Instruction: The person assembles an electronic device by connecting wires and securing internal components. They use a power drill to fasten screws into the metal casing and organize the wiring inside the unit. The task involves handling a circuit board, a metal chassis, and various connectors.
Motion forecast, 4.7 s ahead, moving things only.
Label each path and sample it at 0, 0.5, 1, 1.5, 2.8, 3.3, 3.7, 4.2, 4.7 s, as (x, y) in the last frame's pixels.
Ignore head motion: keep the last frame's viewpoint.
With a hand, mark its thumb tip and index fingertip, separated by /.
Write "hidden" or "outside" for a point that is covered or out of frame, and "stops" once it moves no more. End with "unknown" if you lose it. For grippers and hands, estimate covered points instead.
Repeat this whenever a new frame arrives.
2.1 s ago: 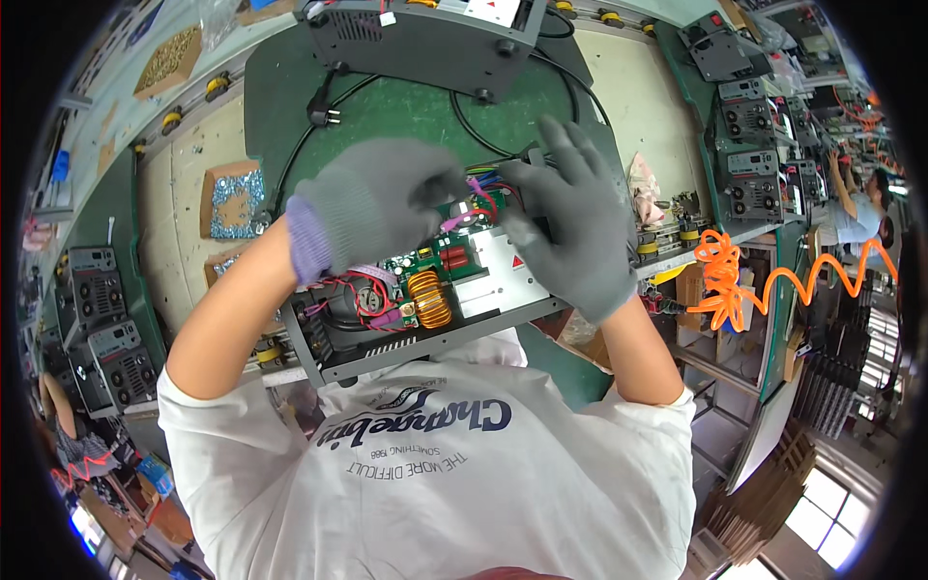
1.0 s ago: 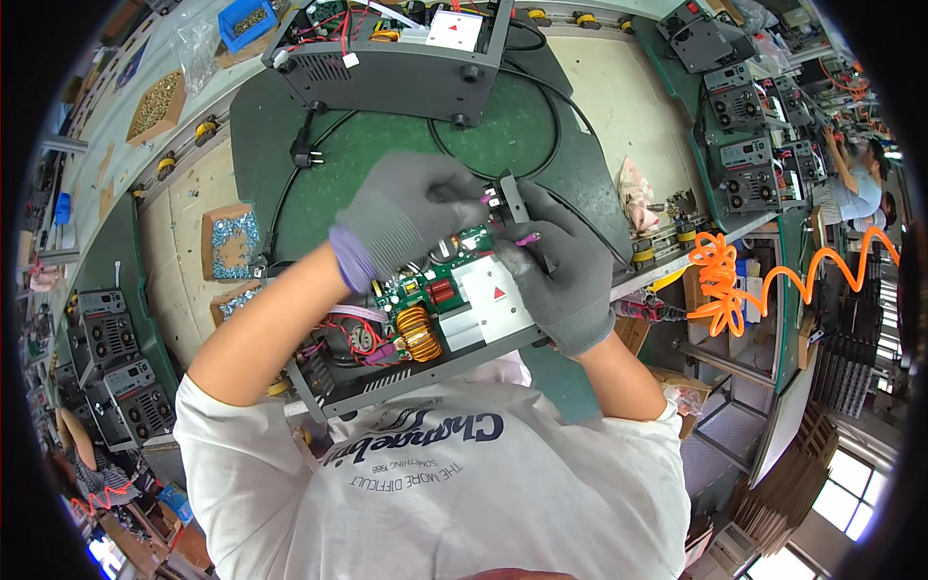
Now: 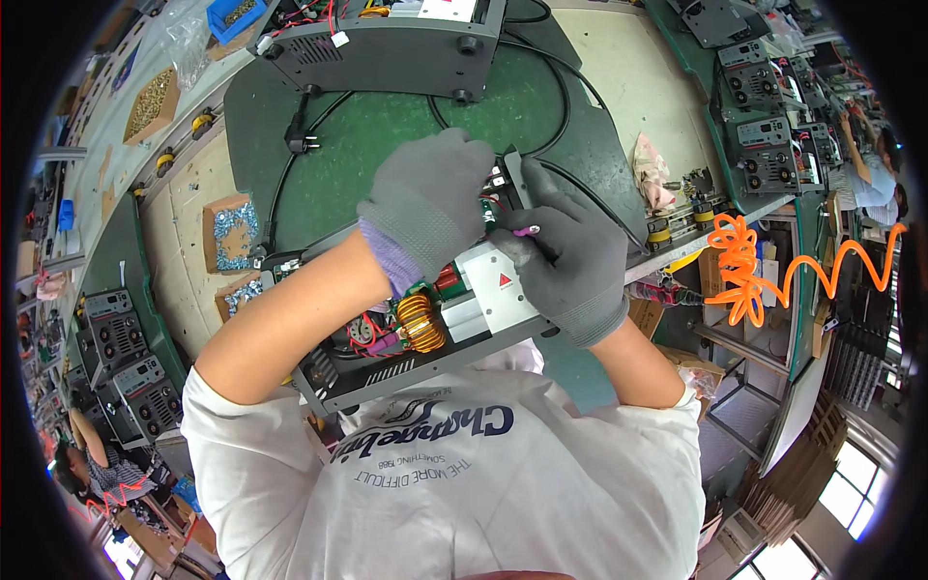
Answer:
open black metal chassis with circuit board: (428, 290) (422, 292) (427, 297) (432, 294) (407, 289) stops
open black metal chassis with circuit board: (384, 41) (384, 41) (384, 41) (384, 41) (384, 41) (389, 47) (394, 60) stops
white and pink ribbon cable: outside outside outside outside outside (355, 42) (370, 58) (292, 37) outside
red wire with white connector: (334, 20) (334, 20) (334, 20) (334, 20) (334, 20) (334, 20) (334, 20) (301, 124) (314, 55)
left hand: (473, 182)/(480, 171) (474, 177)/(471, 164) (490, 259)/(509, 252) (475, 199)/(468, 188) (413, 128)/(402, 104) (267, 61)/(277, 3) (307, 81)/(313, 51) (270, 29)/(263, 30) (280, 1)/outside
right hand: (502, 243)/(515, 220) (502, 237)/(521, 220) (514, 242)/(523, 218) (516, 247)/(524, 216) (488, 87)/(487, 57) (397, 116)/(384, 110) (379, 128)/(378, 111) (325, 87)/(314, 68) (330, 69)/(318, 58)

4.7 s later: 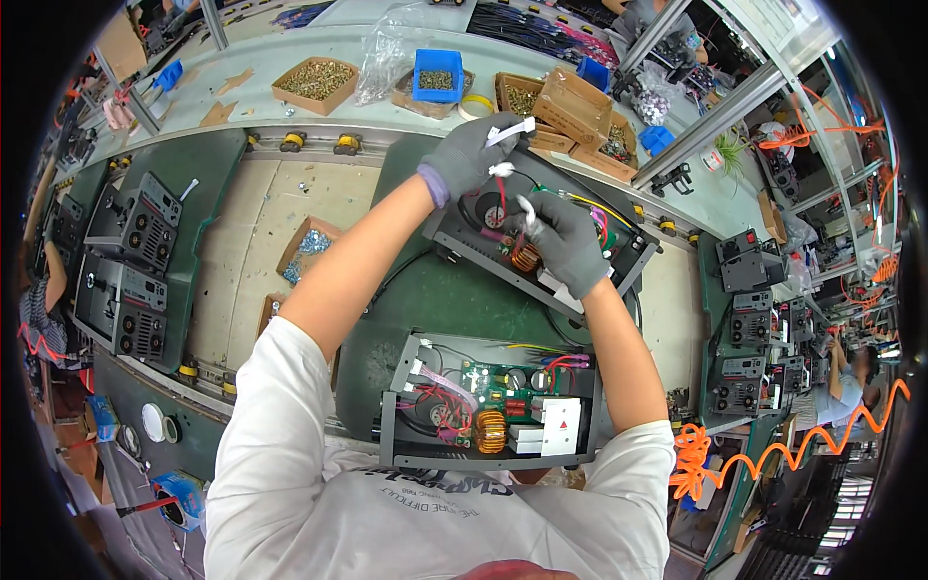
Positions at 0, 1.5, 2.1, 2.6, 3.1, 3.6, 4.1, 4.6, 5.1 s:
white and pink ribbon cable: (508, 133) (520, 121) (493, 115) (486, 113) stops
red wire with white connector: (525, 212) (477, 261) (477, 261) (477, 261) (477, 261) (467, 260) (492, 202) hidden hidden
right hand: (519, 224)/(514, 207) (530, 202)/(534, 196) (495, 206)/(504, 197) (493, 201)/(496, 200) (537, 184)/(550, 166) (487, 259)/(469, 249) (495, 207)/(501, 204) (488, 196)/(496, 194) (484, 195)/(487, 193)

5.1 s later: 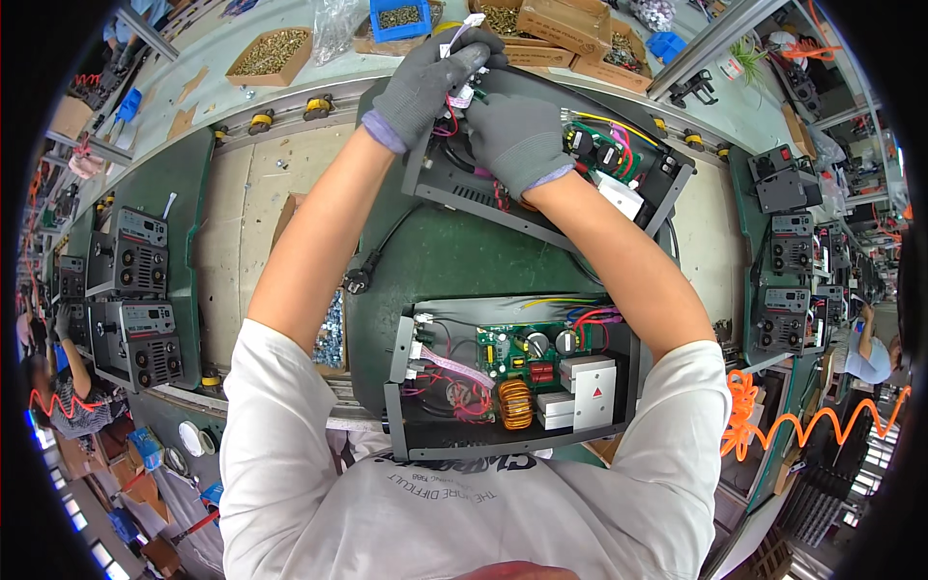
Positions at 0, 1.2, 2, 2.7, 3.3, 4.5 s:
white and pink ribbon cable: (457, 36) (452, 31) (449, 26) (446, 26) (448, 31) (462, 91)
left hand: (478, 50)/(498, 49) (473, 41)/(503, 58) (471, 37)/(499, 59) (469, 50)/(489, 53) (469, 41)/(497, 56) (504, 122)/(488, 83)
right hand: (472, 128)/(476, 124) (681, 80)/(694, 84) (467, 226)/(460, 212) (456, 129)/(464, 125) (451, 126)/(460, 119) (610, 105)/(623, 110)

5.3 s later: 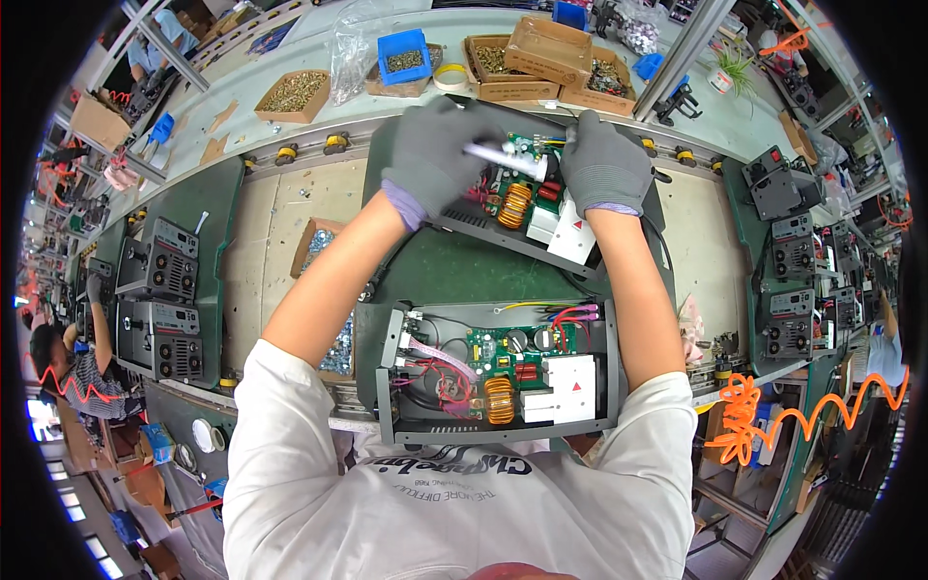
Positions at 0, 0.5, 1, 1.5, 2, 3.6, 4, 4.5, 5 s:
white and pink ribbon cable: (502, 158) (397, 119) (386, 120) (387, 118) (388, 116) (511, 172) (496, 182) hidden hidden
left hand: (488, 150)/(489, 133) (448, 137)/(437, 112) (436, 106)/(460, 101) (437, 106)/(460, 101) (438, 104)/(460, 100) (501, 172)/(495, 163) (492, 178)/(486, 172) (486, 185)/(476, 182) (483, 188)/(469, 180)
right hand: (576, 135)/(589, 131) (457, 136)/(452, 113) (473, 132)/(479, 119) (473, 128)/(478, 112) (468, 124)/(467, 114) (539, 122)/(559, 126) stops

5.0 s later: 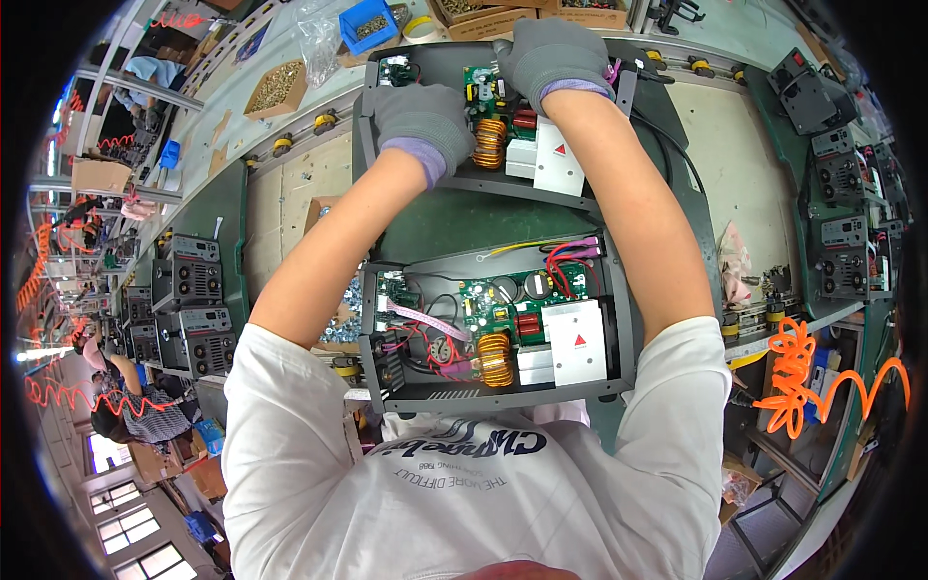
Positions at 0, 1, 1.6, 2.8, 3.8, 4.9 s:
left hand: (457, 130)/(443, 124) (452, 106)/(472, 31) (450, 110)/(477, 39) (448, 118)/(449, 113) (472, 96)/(476, 37) (467, 116)/(485, 44)
right hand: (499, 42)/(526, 41) (495, 51)/(523, 51) (504, 52)/(524, 51) (503, 53)/(525, 51) (507, 57)/(529, 52) (600, 136)/(581, 116)

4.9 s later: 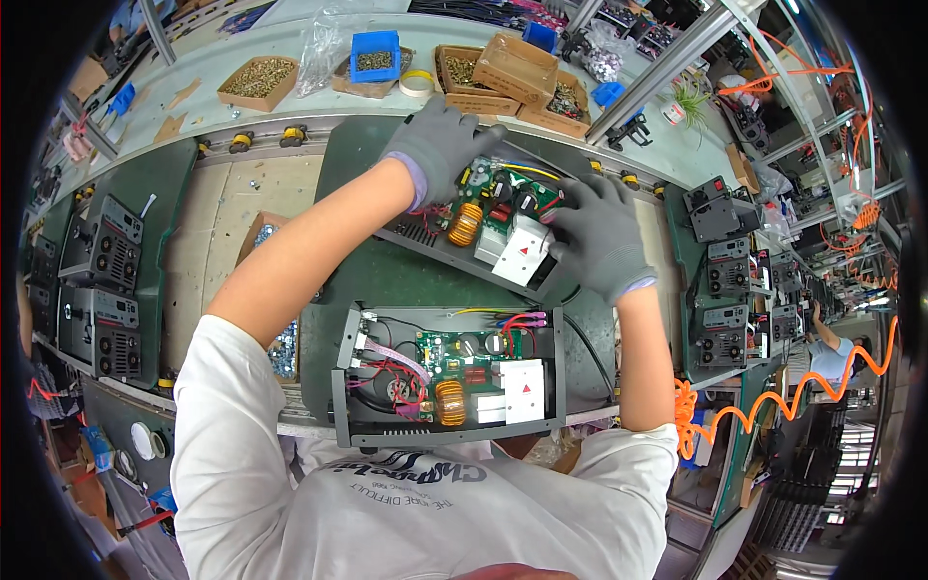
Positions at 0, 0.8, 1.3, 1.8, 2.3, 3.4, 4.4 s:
left hand: (452, 186)/(492, 131) (547, 191)/(550, 175) (532, 183)/(535, 171) (532, 169)/(533, 161) (519, 155)/(518, 145) (498, 107)/(516, 126) (553, 156)/(552, 146)
right hand: (564, 236)/(554, 218) (563, 198)/(562, 184) (557, 197)/(563, 193) (559, 209)/(559, 200) (558, 211)/(557, 206) (559, 197)/(556, 180) (576, 175)/(591, 169)

